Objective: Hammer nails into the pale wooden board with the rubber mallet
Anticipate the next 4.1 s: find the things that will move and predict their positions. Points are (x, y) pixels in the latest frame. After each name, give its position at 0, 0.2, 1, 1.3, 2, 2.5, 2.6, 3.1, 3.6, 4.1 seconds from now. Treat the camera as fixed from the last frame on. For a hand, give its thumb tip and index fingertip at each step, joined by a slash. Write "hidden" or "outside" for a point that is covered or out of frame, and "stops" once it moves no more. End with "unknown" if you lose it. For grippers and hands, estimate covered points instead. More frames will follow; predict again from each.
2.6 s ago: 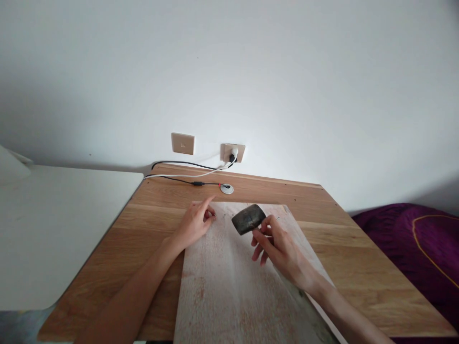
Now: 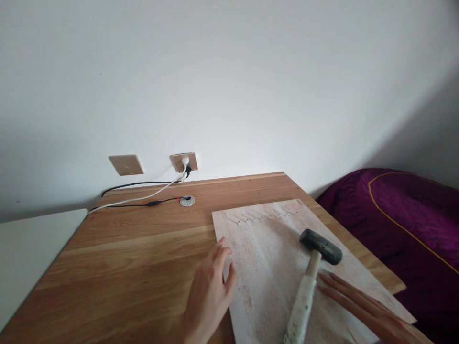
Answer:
rubber mallet with black head and pale handle: (312, 270) (332, 267) stops
pale wooden board: (290, 268) (308, 264) (313, 264) stops
small steel nail: (237, 223) (254, 220) hidden hidden hidden hidden hidden hidden hidden hidden
small steel nail: (245, 221) (262, 218) hidden hidden hidden hidden hidden hidden hidden hidden
left hand: (229, 264)/(233, 256) (253, 265)/(259, 257) (201, 241)/(204, 227) (202, 239)/(204, 229) (206, 241)/(206, 232) (205, 240)/(206, 232) (204, 240)/(205, 232) (205, 239)/(206, 233) (237, 270)/(238, 257) (235, 265)/(233, 239)

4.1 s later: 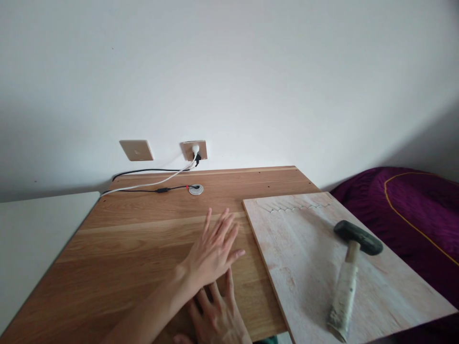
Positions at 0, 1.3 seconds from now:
left hand: (245, 253)/(244, 228) (216, 218)/(216, 211)

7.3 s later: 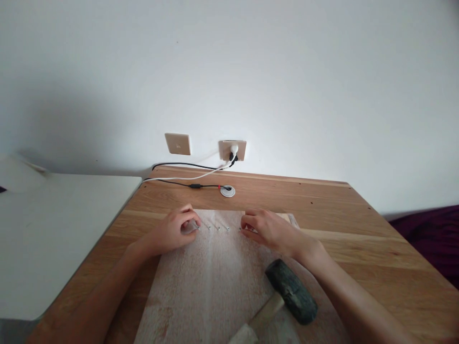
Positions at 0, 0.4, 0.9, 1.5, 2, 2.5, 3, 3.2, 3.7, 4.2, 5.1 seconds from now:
small steel nail: (198, 228) (198, 228) (198, 228) (199, 229) (198, 228) (200, 225) (214, 253) stops
small steel nail: (240, 229) (239, 229) (238, 229) (236, 228) (234, 229) (235, 227) (234, 252) (238, 270) stops
small steel nail: (209, 228) (209, 228) (209, 228) (209, 228) (209, 228) (209, 228) (209, 228) (209, 228) (211, 228) (211, 228) (225, 267)
left hand: (195, 229)/(199, 229) (195, 229)/(197, 230) (196, 229)/(194, 230) (198, 229)/(194, 229) (197, 229)/(198, 231) (199, 226)/(196, 228) (214, 248)/(211, 250) (210, 230)/(212, 230) (209, 227)/(211, 230) (213, 227)/(208, 229) (224, 267)/(215, 270)
right hand: (241, 230)/(244, 234) (239, 228)/(244, 233) (240, 228)/(243, 234) (243, 230)/(241, 237) (243, 231)/(241, 238) (244, 230)/(240, 236) (239, 253)/(239, 258) (234, 234)/(232, 236) (229, 230)/(231, 234) stops

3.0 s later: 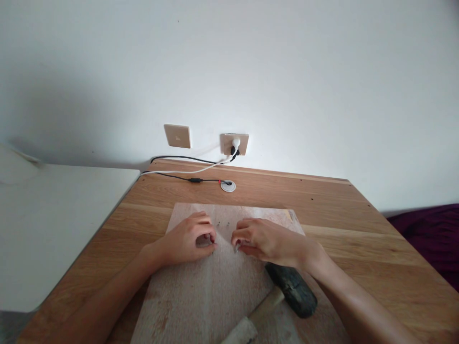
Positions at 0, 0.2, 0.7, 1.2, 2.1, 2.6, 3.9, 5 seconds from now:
small steel nail: (236, 247) (240, 266) stops
small steel nail: (209, 223) (209, 223) (211, 222) (211, 222) (225, 261) (220, 265) stops
small steel nail: (228, 225) (228, 225) (228, 225) (228, 224) (227, 224) (228, 225) (230, 256) (230, 256)
left hand: (214, 243)/(211, 244) (210, 225)/(212, 224) (209, 222)/(211, 224) (213, 221)/(208, 223) (224, 262)/(215, 264) (214, 226)/(220, 221) (222, 223)/(217, 226) (218, 223)/(222, 227)
right hand: (239, 247)/(239, 252) (235, 228)/(232, 231) (229, 225)/(231, 228) (229, 224)/(231, 229) (227, 226)/(230, 231) (236, 228)/(229, 232) (250, 221)/(256, 228) (252, 224)/(246, 226)

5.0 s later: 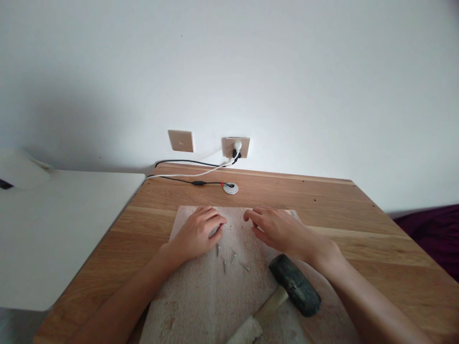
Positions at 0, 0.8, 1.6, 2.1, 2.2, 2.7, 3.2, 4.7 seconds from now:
small steel nail: (250, 223) (238, 270) stops
small steel nail: (223, 225) (224, 224) (229, 241) (227, 247) (227, 248) (227, 245) (229, 246) hidden
left hand: (222, 225)/(226, 228) (224, 223)/(220, 226) (230, 240)/(229, 243) (222, 247)/(232, 250) (223, 247)/(231, 251) (225, 248)/(225, 249) (227, 252)/(227, 249) (236, 248)/(237, 239)
right hand: (256, 225)/(250, 228) (261, 219)/(268, 225) (265, 219)/(262, 222) (267, 220)/(261, 221) (267, 220)/(261, 222) (269, 221)/(260, 221) (270, 224)/(258, 221) (278, 210)/(284, 214)

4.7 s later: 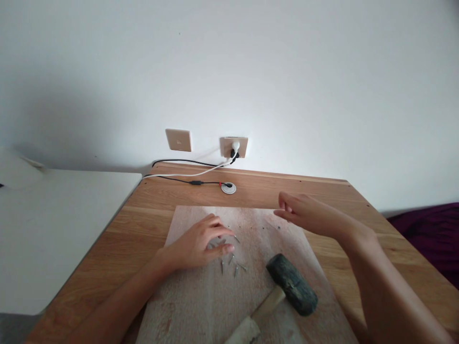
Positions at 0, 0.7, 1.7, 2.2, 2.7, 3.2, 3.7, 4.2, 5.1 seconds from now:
left hand: (233, 249)/(235, 239) (235, 251)/(236, 236) (224, 226)/(228, 222) (212, 211)/(216, 213) (212, 210)/(215, 214) (212, 211)/(215, 213) (212, 211)/(216, 214) (211, 212)/(215, 213) (152, 282)/(158, 265)
right hand: (276, 210)/(281, 214) (278, 224)/(270, 220) (245, 251)/(238, 244) outside (208, 293)/(205, 295) (253, 238)/(248, 238) (251, 241)/(245, 244) (268, 237)/(263, 233) (330, 301)/(320, 279)

